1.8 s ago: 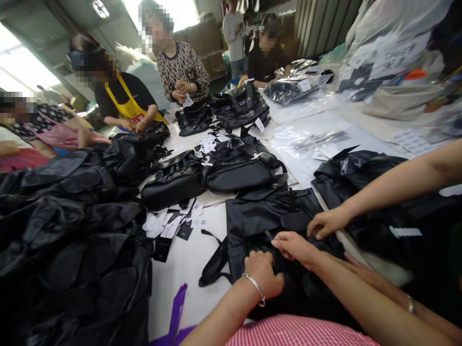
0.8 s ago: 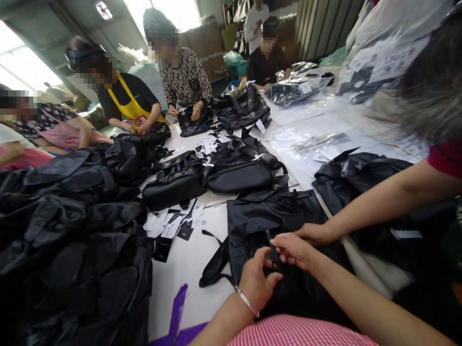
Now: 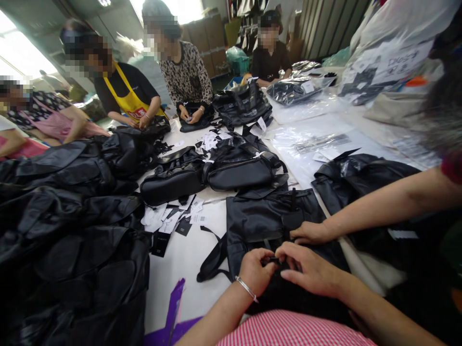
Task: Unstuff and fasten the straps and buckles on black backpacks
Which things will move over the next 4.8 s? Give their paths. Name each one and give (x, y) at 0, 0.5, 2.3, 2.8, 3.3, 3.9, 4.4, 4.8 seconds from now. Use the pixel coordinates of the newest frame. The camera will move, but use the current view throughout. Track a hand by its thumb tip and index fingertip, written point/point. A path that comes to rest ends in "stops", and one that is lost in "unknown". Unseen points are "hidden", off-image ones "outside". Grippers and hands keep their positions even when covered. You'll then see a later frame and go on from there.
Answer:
left hand: (274, 265)/(276, 257) (275, 266)/(268, 253) (268, 264)/(269, 262) (268, 264)/(269, 262) (268, 265)/(270, 265) (269, 262)/(268, 262) stops
right hand: (284, 272)/(278, 262) (288, 262)/(281, 261) (285, 283)/(275, 280) (285, 281)/(276, 278) unknown

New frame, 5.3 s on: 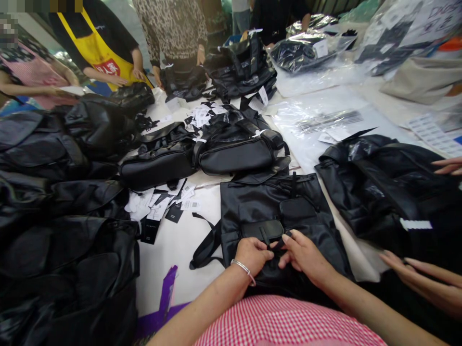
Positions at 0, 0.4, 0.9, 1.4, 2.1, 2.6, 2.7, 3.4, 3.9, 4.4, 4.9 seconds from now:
right hand: (282, 235)/(282, 242) (277, 249)/(277, 247) (280, 239)/(283, 243) (278, 237)/(282, 241) (279, 236)/(282, 240) (280, 237)/(283, 241) (280, 238)/(283, 240) (282, 258)/(277, 253) (283, 274)/(275, 271) (282, 240)/(283, 244) (283, 235)/(284, 241)

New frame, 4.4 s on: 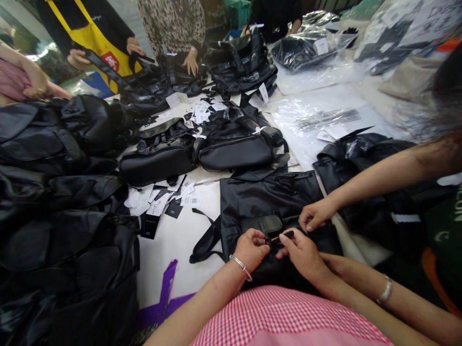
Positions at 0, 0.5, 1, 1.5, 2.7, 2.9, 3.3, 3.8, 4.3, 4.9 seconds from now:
left hand: (269, 249)/(265, 239) (270, 245)/(266, 238) (274, 247)/(266, 238) (275, 247)/(264, 236) (266, 248)/(268, 243) (269, 251)/(271, 249) (270, 252)/(270, 250) (268, 248)/(269, 249) (266, 242)/(266, 244) (267, 231)/(261, 224)
right hand: (280, 234)/(281, 237) (281, 229)/(282, 235) (281, 229)/(282, 234) (281, 229)/(282, 233) (273, 250)/(278, 256) (273, 240)/(278, 248) (273, 226)/(276, 237) (271, 232)/(276, 244) (270, 255)/(280, 259) (279, 272)/(279, 277)

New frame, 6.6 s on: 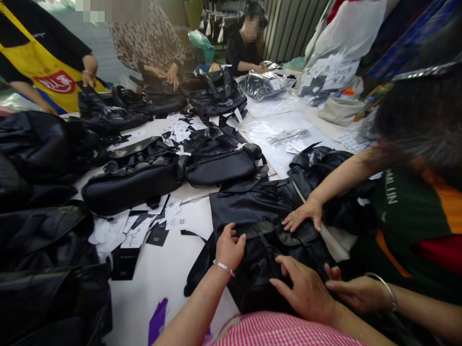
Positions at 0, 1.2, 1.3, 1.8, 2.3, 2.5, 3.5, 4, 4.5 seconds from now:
black backpack with front pocket straps: (263, 241) (268, 238) (268, 237) (268, 235) (268, 233) (269, 233) stops
left hand: (243, 235)/(235, 226) (267, 251)/(271, 261) (267, 250)/(271, 256) (265, 247)/(270, 252) (265, 246)/(271, 251) (265, 246)/(271, 254) (266, 249)/(270, 259) (262, 237)/(262, 252) (262, 236)/(259, 245)
right hand: (276, 276)/(275, 264) (275, 247)/(279, 254) (278, 252)/(279, 257) (274, 267)/(281, 280) (297, 260)/(295, 265) (277, 255)/(277, 259) (274, 241)/(279, 248) (278, 257)/(283, 262) (276, 253)/(269, 243)

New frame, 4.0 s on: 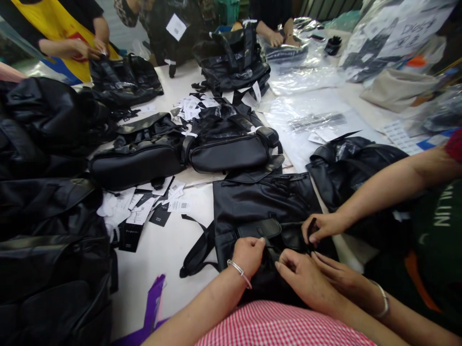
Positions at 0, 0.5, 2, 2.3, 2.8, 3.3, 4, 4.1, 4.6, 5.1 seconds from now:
left hand: (264, 239)/(260, 255) (264, 237)/(259, 246) (263, 238)/(265, 246) (267, 250)/(272, 259) (272, 251)/(273, 257) (275, 253)/(273, 255) (273, 250)/(275, 256) stops
right hand: (279, 263)/(283, 270) (277, 260)/(270, 246) (277, 256)/(267, 252) (279, 240)/(278, 250) (280, 239)/(285, 259) (279, 237)/(282, 255) (278, 234)/(282, 251) (278, 234)/(282, 252) (279, 235)/(283, 252) (280, 241)/(279, 247)

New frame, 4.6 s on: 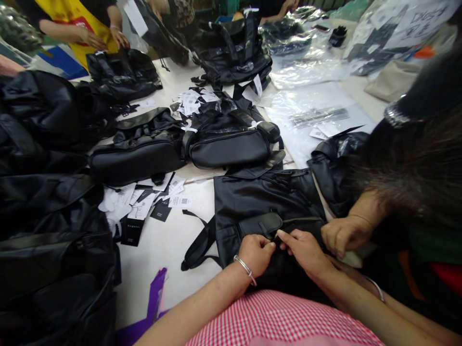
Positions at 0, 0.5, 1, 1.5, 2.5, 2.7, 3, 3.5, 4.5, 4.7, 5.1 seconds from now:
left hand: (274, 244)/(274, 252) (271, 243)/(272, 250) (269, 245)/(272, 250) (271, 246)/(273, 252) (266, 243)/(267, 245) (267, 243)/(265, 243) (269, 245)/(265, 244) (271, 246)/(263, 248) (269, 239)/(263, 246) (265, 241)/(263, 246) (264, 244)/(265, 246)
right hand: (279, 230)/(282, 246) (280, 235)/(279, 241) (282, 259)/(273, 249) (282, 250)/(274, 248) (276, 274)/(264, 266) (277, 271)/(264, 266) (281, 267)/(268, 265) (281, 266)/(270, 265) stops

